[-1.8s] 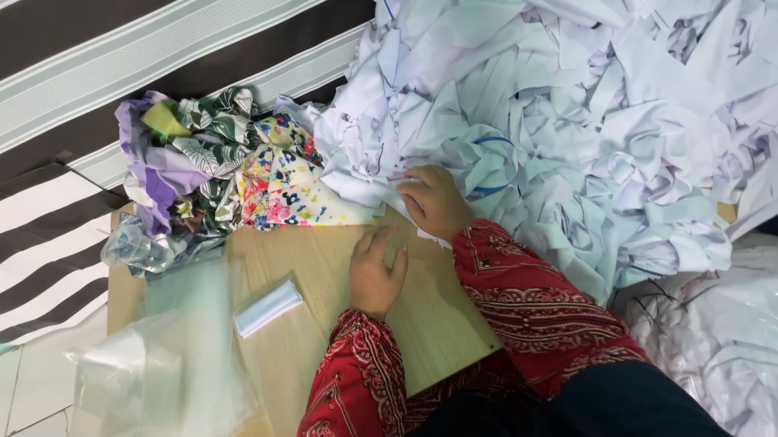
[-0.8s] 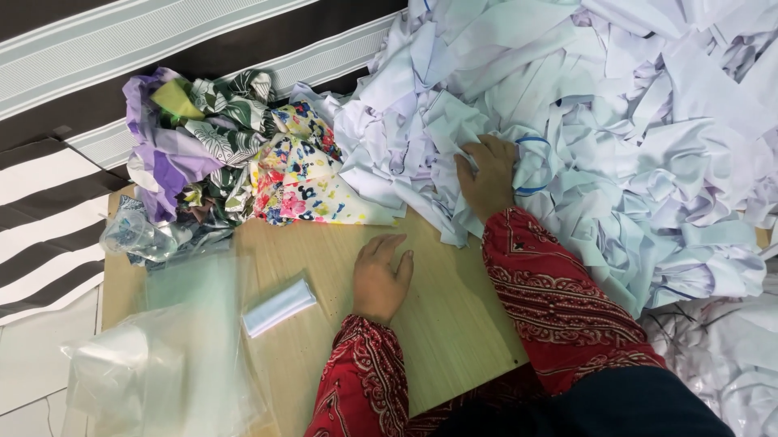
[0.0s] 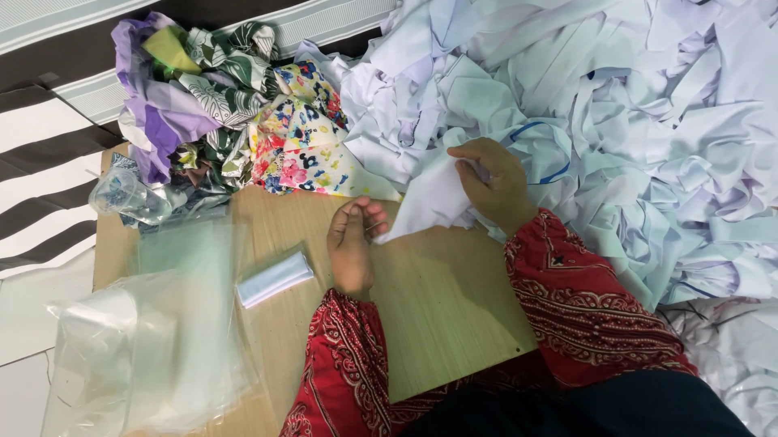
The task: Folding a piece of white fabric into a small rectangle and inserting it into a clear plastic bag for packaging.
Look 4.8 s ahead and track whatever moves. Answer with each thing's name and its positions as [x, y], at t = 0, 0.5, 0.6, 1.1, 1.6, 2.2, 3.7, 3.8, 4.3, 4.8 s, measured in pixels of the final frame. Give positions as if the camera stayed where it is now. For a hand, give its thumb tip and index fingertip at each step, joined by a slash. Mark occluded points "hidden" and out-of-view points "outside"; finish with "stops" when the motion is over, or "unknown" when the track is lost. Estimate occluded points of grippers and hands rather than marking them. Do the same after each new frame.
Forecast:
white fabric piece: [432, 198] [445, 234] [447, 236] [425, 215] [410, 228] [382, 232] [423, 295] [426, 301] [433, 302] [426, 296]
left hand: [354, 210]/[370, 200] [416, 228]/[408, 223] [440, 252]/[423, 232] [370, 214]/[369, 216] [354, 218]/[354, 220] [355, 245]/[355, 244] [364, 230]/[370, 216] [367, 230]/[371, 217] [397, 231]/[391, 231] [377, 227]/[376, 216]
right hand: [462, 159]/[449, 147] [444, 176]/[436, 174] [440, 183]/[434, 180] [489, 153]/[488, 144] [477, 171]/[460, 151] [425, 209]/[414, 202] [462, 359]/[461, 354] [471, 372]/[479, 370] [465, 394]/[459, 371] [468, 390]/[461, 371]

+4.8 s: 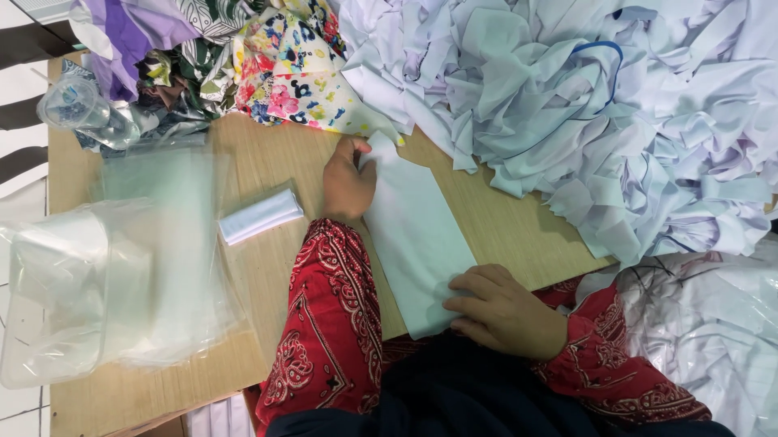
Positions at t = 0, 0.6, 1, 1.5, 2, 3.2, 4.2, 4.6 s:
left hand: [368, 164]/[368, 153] [366, 140]/[372, 127] [400, 289]/[409, 279] [407, 328]/[410, 319] [405, 328]/[409, 326] [405, 329]/[411, 325] [407, 313]/[414, 300] [449, 211]/[433, 185]
right hand: [453, 324]/[448, 306] [484, 297]/[481, 275] [479, 305]/[481, 275] [487, 304]/[487, 281] [481, 307]/[485, 282] [474, 297]/[486, 281] [450, 308]/[446, 314] [450, 309]/[445, 313]

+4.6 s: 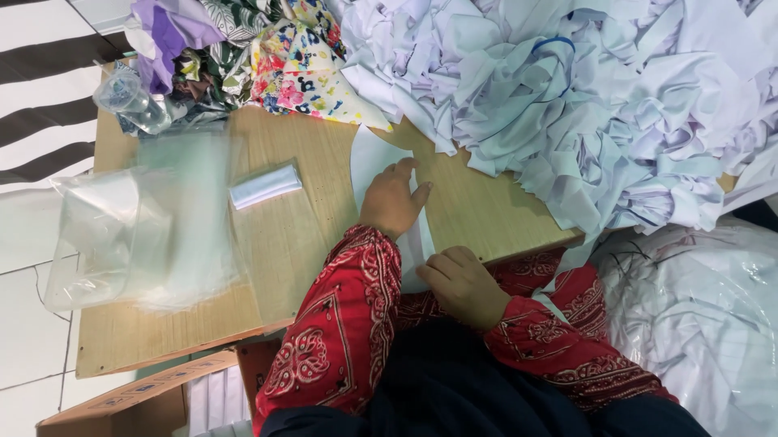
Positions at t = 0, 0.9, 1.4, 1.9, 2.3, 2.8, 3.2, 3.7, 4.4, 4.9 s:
left hand: [427, 183]/[415, 163] [399, 186]/[404, 181] [402, 189]/[404, 178] [406, 190]/[401, 174] [435, 265]/[434, 244] [412, 253]/[414, 233] [435, 254]/[429, 229] [417, 213]/[411, 185] [413, 212]/[406, 181] [395, 200]/[395, 190]
right hand: [425, 269]/[420, 271] [435, 295]/[437, 284] [444, 286]/[439, 284] [440, 288]/[438, 284] [445, 287]/[440, 284] [448, 234]/[445, 230] [415, 174]/[404, 176] [404, 162]/[399, 151] [395, 154]/[394, 149] [404, 180]/[405, 175]

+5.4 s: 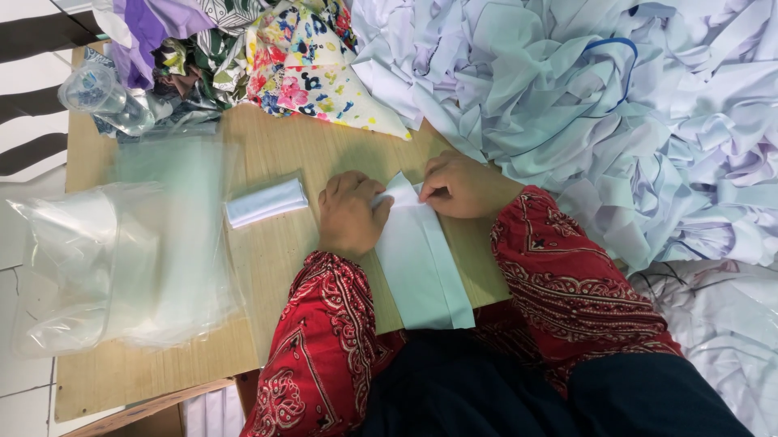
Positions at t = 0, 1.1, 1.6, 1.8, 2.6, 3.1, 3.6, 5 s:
white fabric piece: [419, 255] [421, 260] [422, 262] [420, 266] [425, 270] [425, 272] [426, 272] [418, 262]
left hand: [388, 200]/[380, 192] [386, 209]/[391, 201] [408, 220]/[414, 209] [409, 218]/[413, 208] [419, 223]/[417, 201] [438, 236]/[418, 202] [439, 235]/[417, 200] [372, 189]/[375, 185]
right hand: [427, 204]/[427, 202] [429, 206]/[427, 203] [439, 230]/[434, 223] [458, 308]/[457, 300] [463, 330]/[465, 326] [461, 333]/[466, 329] [449, 274]/[449, 262] [466, 338]/[462, 310]

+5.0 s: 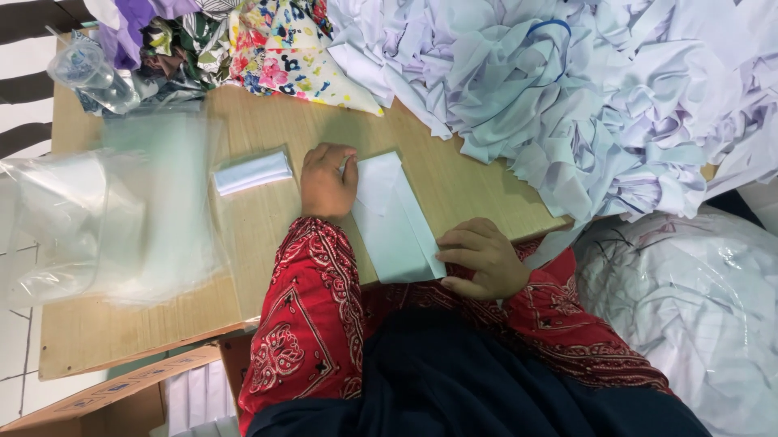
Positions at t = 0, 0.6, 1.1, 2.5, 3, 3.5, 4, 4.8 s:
left hand: [351, 155]/[353, 151] [356, 171]/[350, 162] [356, 175]/[353, 172] [348, 174]/[356, 156] [354, 160]/[355, 152] [373, 169]/[373, 147] [370, 153]/[364, 139] [359, 165]/[356, 164]
right hand: [439, 282]/[434, 258] [398, 152]/[395, 151] [397, 167]/[391, 154] [394, 154]/[387, 148] [394, 158]/[387, 151] [395, 158]/[381, 143] [396, 147]/[388, 133] [401, 159]/[400, 155]

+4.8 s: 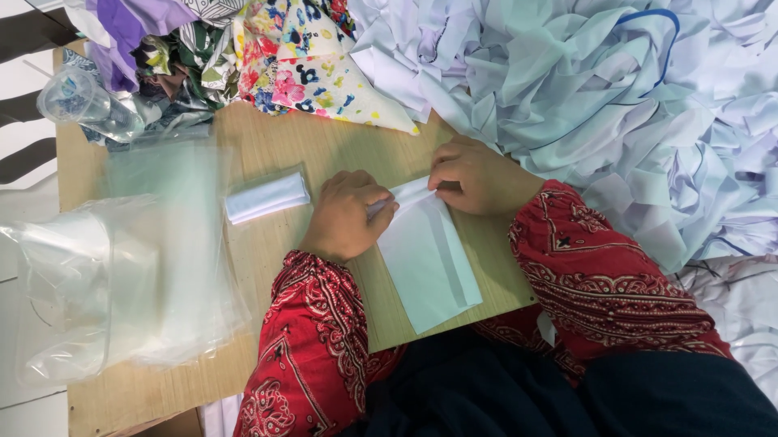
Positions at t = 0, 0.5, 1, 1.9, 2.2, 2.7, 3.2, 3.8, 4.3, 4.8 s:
left hand: [390, 204]/[387, 202] [415, 211]/[421, 193] [409, 195]/[410, 186] [415, 202]/[427, 191] [426, 210]/[426, 194] [423, 204]/[419, 179] [401, 164]/[397, 161] [410, 214]/[398, 191] [391, 195]/[389, 191] [381, 202]/[384, 196]
right hand: [439, 194]/[437, 188] [444, 195]/[441, 188] [439, 223]/[449, 209] [434, 225]/[429, 216] [450, 261]/[452, 243] [470, 294]/[461, 288] [457, 297]/[453, 302] [447, 189]/[448, 186] [435, 188]/[434, 182] [432, 188]/[429, 183]

